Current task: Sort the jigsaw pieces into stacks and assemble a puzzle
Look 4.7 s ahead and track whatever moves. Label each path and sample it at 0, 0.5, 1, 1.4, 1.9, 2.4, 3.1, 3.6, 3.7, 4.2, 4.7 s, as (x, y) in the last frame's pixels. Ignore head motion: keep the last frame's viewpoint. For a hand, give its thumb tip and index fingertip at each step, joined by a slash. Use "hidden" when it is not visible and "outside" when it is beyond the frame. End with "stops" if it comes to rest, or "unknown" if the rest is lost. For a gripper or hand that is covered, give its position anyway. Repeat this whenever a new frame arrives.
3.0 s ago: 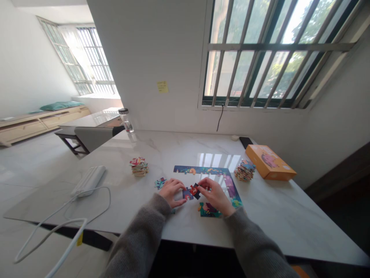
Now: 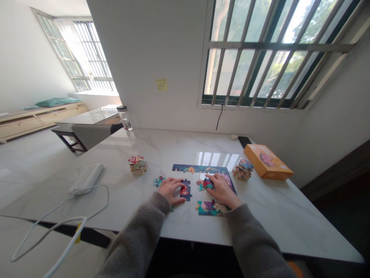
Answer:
red and teal jigsaw piece: (208, 184) (206, 184) (204, 182) (199, 179) (183, 188) (186, 182) (187, 191) (190, 187) (190, 186) (189, 193) (187, 190)
left hand: (184, 200)/(185, 187) (178, 188)/(183, 184) (180, 191)/(183, 185) (182, 187)/(184, 183) (183, 184)/(183, 179) (185, 187)/(186, 177) (185, 197)/(187, 189) (183, 191)/(185, 184) (184, 190)/(184, 183) (184, 187)/(186, 185) (183, 193)/(188, 185)
right hand: (209, 188)/(205, 176) (208, 189)/(202, 179) (206, 187)/(201, 176) (201, 182)/(198, 175) (188, 190)/(193, 194) (190, 184)/(193, 192) (193, 189)/(188, 185) (195, 188)/(190, 181) (195, 186)/(192, 180) (187, 193)/(195, 199) (192, 189)/(191, 183)

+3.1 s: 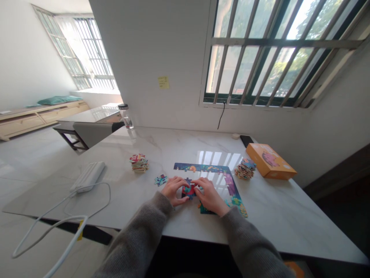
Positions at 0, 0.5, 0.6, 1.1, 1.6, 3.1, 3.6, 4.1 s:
red and teal jigsaw piece: (189, 190) (192, 186) (192, 185) (191, 192) (189, 188) (185, 204) stops
teal leaf-patterned jigsaw piece: (173, 207) (173, 207) (173, 207) (173, 207) hidden (168, 208) (173, 211) (186, 222)
left hand: (187, 196)/(189, 188) (185, 189)/(187, 183) (186, 189)/(186, 182) (186, 186)/(188, 184) (185, 192)/(190, 184) (166, 214)/(173, 200) (167, 217)/(175, 207) (179, 229)/(187, 221)
right hand: (196, 188)/(190, 184) (197, 187)/(192, 180) (198, 185)/(194, 179) (189, 192)/(197, 198) (194, 188)/(193, 182) (189, 214)/(184, 205) (193, 207)/(186, 201) (194, 208)/(187, 206)

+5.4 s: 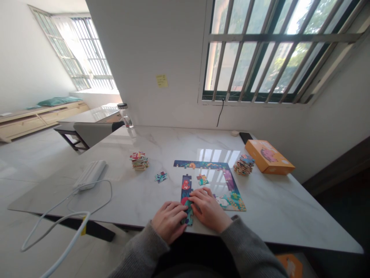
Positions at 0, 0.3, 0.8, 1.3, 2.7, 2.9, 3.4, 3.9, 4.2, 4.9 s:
dark blue and red jigsaw piece: (186, 188) (186, 188) (186, 188) (186, 188) (186, 189) (186, 188) (178, 183) (174, 178) (174, 178) (177, 178)
dark blue jigsaw piece with an orange-red patch: (187, 179) (187, 179) (187, 179) (187, 179) (187, 179) (187, 179) (179, 174) (175, 170) (175, 170) (178, 171)
red and teal jigsaw piece: (186, 201) (186, 200) (186, 200) (186, 200) (185, 200) (186, 200) (177, 194) (173, 188) (173, 188) hidden
teal leaf-patterned jigsaw piece: (188, 217) (188, 217) (186, 217) (186, 216) (184, 214) (184, 214) (176, 207) (171, 200) (171, 199) (173, 202)
left hand: (184, 222)/(187, 218) (184, 222)/(188, 217) (181, 221)/(186, 215) (181, 221)/(188, 215) (182, 222)/(185, 204) (182, 222)/(185, 204) (173, 214)/(177, 198) (167, 205)/(172, 190) (168, 205)/(172, 189) (182, 185)/(177, 171)
right hand: (192, 205)/(187, 202) (191, 208)/(187, 201) (191, 208)/(187, 201) (192, 206)/(187, 202) (193, 181)/(190, 178) (190, 175)/(190, 176) (183, 169)/(182, 171) (179, 166)/(178, 166) (179, 168)/(177, 166) (182, 168)/(180, 165)

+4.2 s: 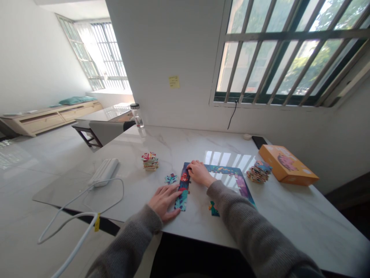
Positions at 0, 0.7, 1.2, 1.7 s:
left hand: (178, 209)/(183, 192) (192, 188)/(187, 173) (193, 190)/(190, 174) (194, 190)/(190, 175)

